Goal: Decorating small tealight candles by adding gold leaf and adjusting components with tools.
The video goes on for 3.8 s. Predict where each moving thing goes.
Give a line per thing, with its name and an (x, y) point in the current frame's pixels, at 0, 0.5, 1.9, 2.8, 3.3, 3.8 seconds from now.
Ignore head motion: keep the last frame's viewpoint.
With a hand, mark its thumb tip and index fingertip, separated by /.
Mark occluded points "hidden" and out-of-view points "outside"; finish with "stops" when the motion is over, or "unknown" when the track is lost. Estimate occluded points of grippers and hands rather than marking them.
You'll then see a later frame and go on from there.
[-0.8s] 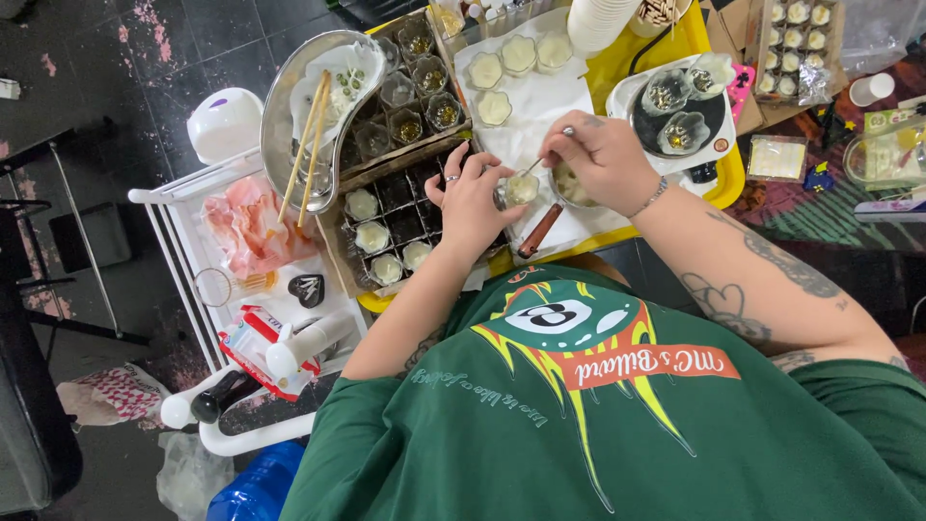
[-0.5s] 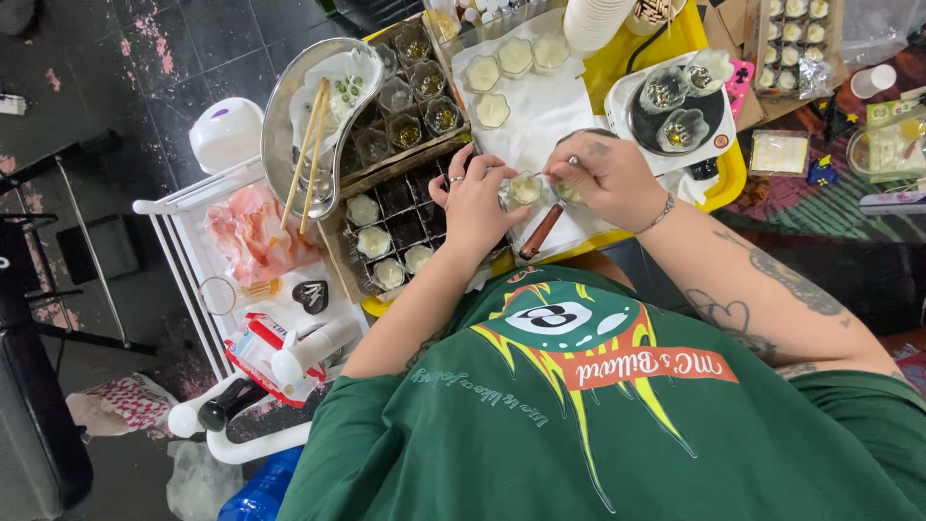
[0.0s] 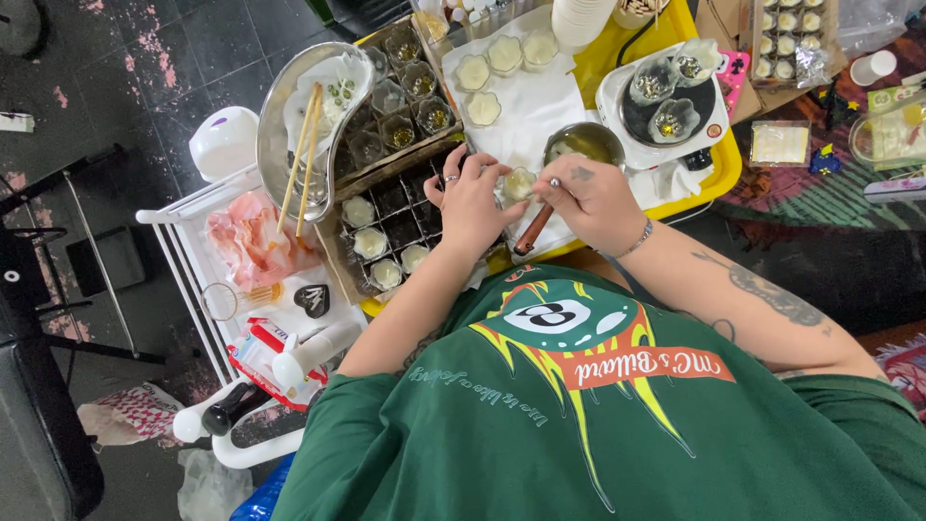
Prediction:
small glass candle cup with pale wax: (515, 185) (516, 183) (521, 190) (537, 187) (534, 179) (531, 179)
thin metal tool: (537, 188) (543, 170) (575, 164) (641, 143) (627, 154) (625, 150)
left hand: (523, 211)/(506, 179) (524, 203)/(504, 173) (532, 206)/(507, 182) (545, 197)/(530, 157) (545, 184)/(532, 156) (546, 182)/(534, 144)
right hand: (538, 193)/(541, 191) (554, 161)/(549, 165) (598, 149)/(588, 161) (695, 124)/(674, 139) (686, 130)/(664, 142) (704, 122)/(683, 134)

